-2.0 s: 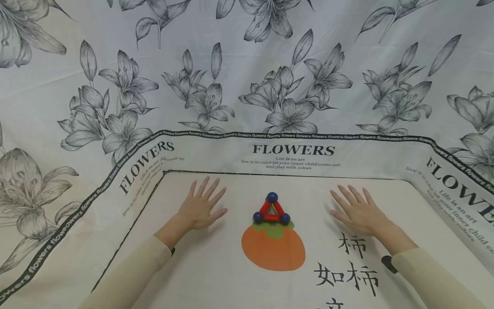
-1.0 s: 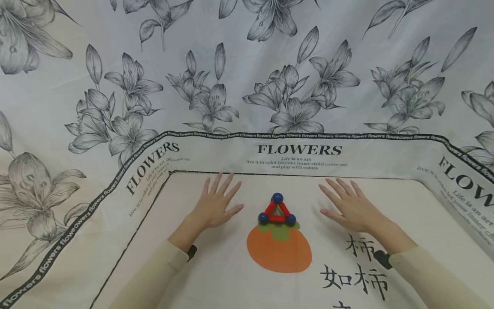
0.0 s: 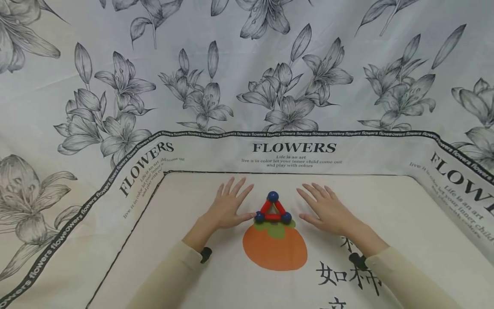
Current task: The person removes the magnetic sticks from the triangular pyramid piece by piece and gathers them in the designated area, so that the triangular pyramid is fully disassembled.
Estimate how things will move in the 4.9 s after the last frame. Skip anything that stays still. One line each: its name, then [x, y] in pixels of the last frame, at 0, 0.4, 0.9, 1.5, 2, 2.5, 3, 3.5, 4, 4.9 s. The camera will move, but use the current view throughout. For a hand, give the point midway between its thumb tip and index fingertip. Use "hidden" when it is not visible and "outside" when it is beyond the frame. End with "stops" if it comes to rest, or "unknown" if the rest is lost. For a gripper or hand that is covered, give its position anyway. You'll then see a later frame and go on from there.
dark blue magnetic ball: [272, 197] [272, 197] [272, 197] [273, 196] [273, 196] [269, 194] [267, 193] [261, 192] [250, 195] [243, 211]
light blue magnetic stick: hidden hidden hidden hidden hidden hidden hidden hidden [257, 197] [254, 207]
red magnetic stick: [266, 208] [266, 208] [266, 208] [266, 208] [266, 208] [263, 207] [263, 207] [260, 206] [254, 207] [254, 218]
red magnetic stick: [280, 208] [280, 208] [280, 208] [280, 205] [281, 204] [285, 204] [290, 205] [289, 206] [293, 208] [299, 210]
left hand: [261, 199] [265, 199] [270, 194] [283, 195] [283, 195] [279, 193] [277, 192] [271, 191] [259, 194] [251, 212]
right hand: [305, 202] [298, 203] [289, 205] [283, 207] [283, 206] [288, 206] [293, 208] [293, 209] [299, 210] [307, 211]

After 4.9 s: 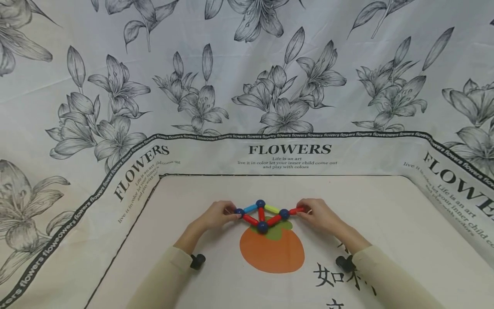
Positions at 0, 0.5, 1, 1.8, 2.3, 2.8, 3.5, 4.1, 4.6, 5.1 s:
right hand: [303, 212] [305, 215] [304, 214] [266, 207] [255, 210] [255, 212] [256, 210] [260, 216] [260, 225] [260, 226]

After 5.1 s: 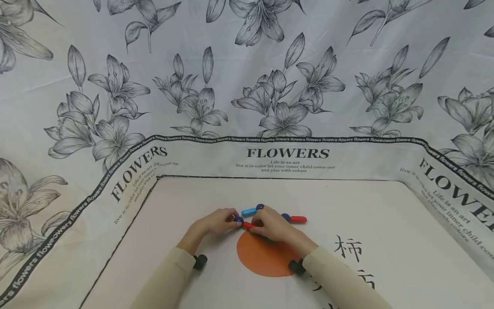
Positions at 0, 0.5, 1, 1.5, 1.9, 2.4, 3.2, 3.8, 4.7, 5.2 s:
dark blue magnetic ball: [239, 221] [239, 220] [236, 218] [234, 212] [237, 194] stops
left hand: [248, 222] [248, 221] [246, 219] [244, 213] [246, 195] [249, 192] [244, 201] [252, 213] [259, 214] [258, 213]
right hand: [258, 228] [257, 228] [258, 228] [259, 229] [259, 230] [260, 231] [265, 224] [271, 208] stops

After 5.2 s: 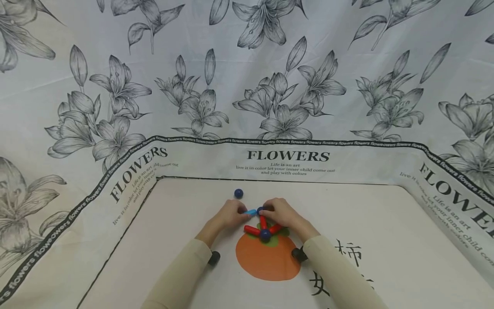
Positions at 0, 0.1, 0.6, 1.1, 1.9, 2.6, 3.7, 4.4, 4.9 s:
light blue magnetic stick: [251, 212] [251, 212] [237, 210] [213, 208] [207, 206] stops
left hand: [257, 215] [257, 216] [243, 213] [221, 209] [215, 208] [208, 210] [262, 232] stops
right hand: [268, 210] [268, 211] [268, 211] [268, 211] [269, 210] [276, 217] [270, 237] stops

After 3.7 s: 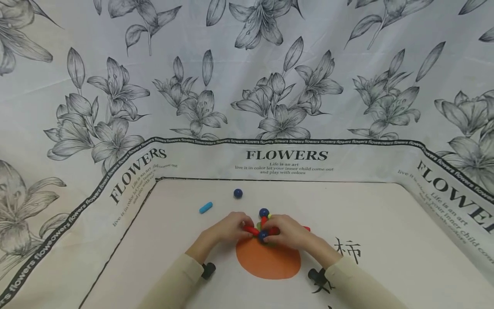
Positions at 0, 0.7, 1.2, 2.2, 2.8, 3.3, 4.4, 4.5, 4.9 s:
dark blue magnetic ball: [263, 235] [262, 235] [262, 235] [262, 234] [263, 234] [263, 236] [257, 232] [257, 232] [247, 229]
red magnetic stick: [252, 231] [252, 231] [251, 230] [200, 221] stops
left hand: [262, 232] [260, 232] [259, 232] [209, 224] [206, 220] [213, 216] [269, 236] [269, 236] [259, 231]

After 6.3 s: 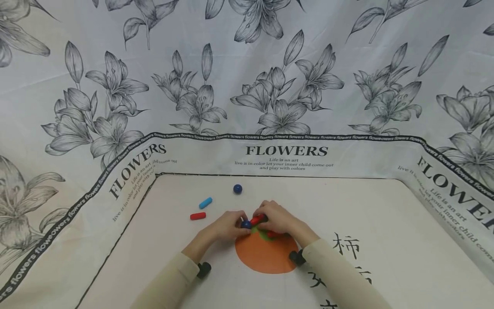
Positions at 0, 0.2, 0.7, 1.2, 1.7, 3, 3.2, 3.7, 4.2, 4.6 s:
dark blue magnetic ball: [246, 225] [246, 225] [247, 227] [241, 219] [249, 197] stops
left hand: [257, 227] [257, 227] [258, 230] [253, 221] [259, 198] [259, 222] stops
right hand: [263, 222] [263, 221] [263, 220] [265, 218] [274, 214] stops

